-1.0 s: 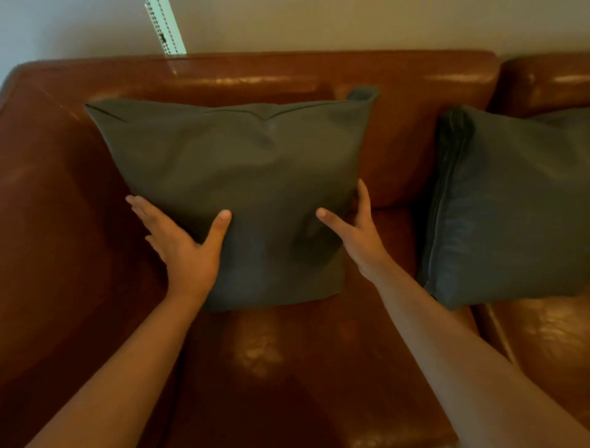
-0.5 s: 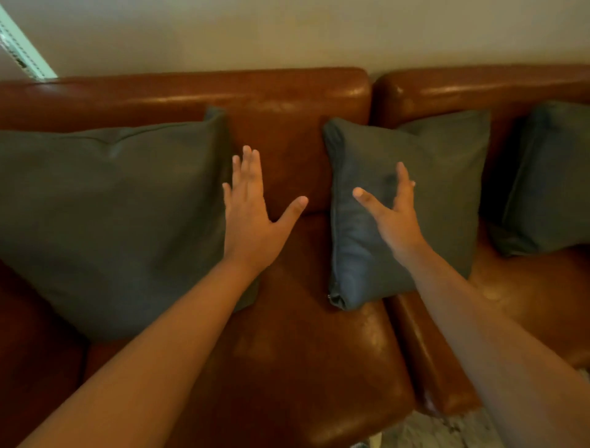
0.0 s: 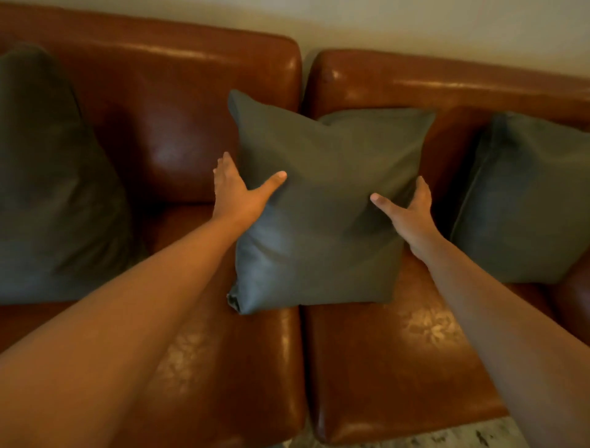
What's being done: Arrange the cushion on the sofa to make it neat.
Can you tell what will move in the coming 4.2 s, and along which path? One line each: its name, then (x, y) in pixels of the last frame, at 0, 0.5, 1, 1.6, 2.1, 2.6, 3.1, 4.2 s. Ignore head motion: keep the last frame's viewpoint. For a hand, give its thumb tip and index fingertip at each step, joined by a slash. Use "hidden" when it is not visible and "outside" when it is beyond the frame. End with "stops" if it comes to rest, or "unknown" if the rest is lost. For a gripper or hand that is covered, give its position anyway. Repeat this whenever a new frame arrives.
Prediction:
dark gray square cushion: (324, 208) (326, 209) (319, 181) (307, 183) (293, 199) stops
dark gray square cushion: (529, 200) (529, 200) (529, 200) (529, 200) (529, 200) (529, 200) (525, 209) (548, 198)
left hand: (287, 173)/(226, 154) (292, 183)/(257, 167) (279, 184)/(245, 149) (278, 170)/(241, 147) (280, 181)/(227, 171) (546, 189)/(501, 150) (558, 200)/(473, 182) (565, 205)/(503, 158)
right hand: (367, 191)/(419, 175) (375, 199)/(407, 179) (364, 207)/(406, 183) (362, 190)/(398, 170) (402, 198)/(427, 168) (573, 193)/outside outside outside

